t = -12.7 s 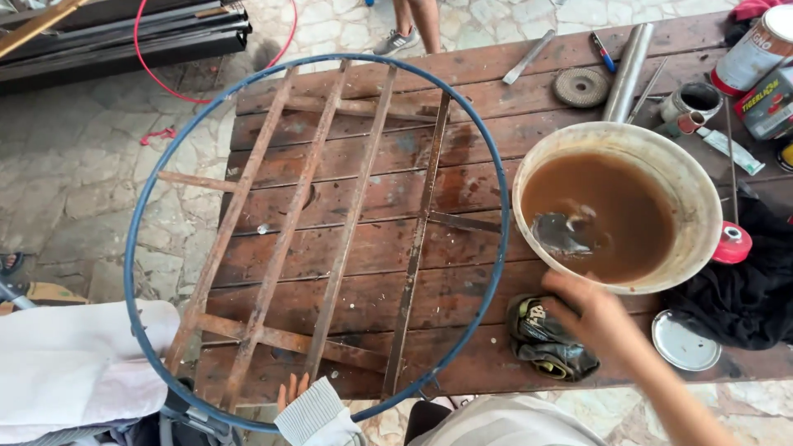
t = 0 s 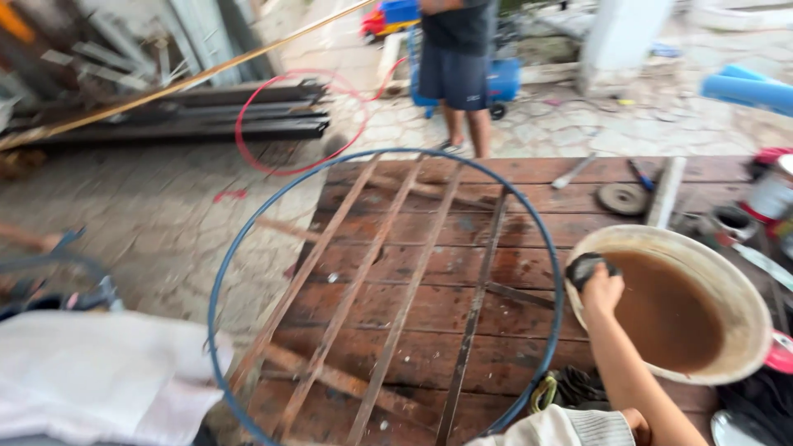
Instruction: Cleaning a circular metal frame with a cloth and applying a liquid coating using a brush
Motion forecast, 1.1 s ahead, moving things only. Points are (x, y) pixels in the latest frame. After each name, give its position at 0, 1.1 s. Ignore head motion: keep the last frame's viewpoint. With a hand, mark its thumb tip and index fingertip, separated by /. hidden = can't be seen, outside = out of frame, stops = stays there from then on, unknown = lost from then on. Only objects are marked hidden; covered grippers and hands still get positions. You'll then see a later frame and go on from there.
dark wet cloth: (589, 269) (628, 264)
left hand: (508, 398)/(503, 404) (395, 408)/(399, 397)
right hand: (606, 260)/(606, 262) (646, 257)/(648, 267)

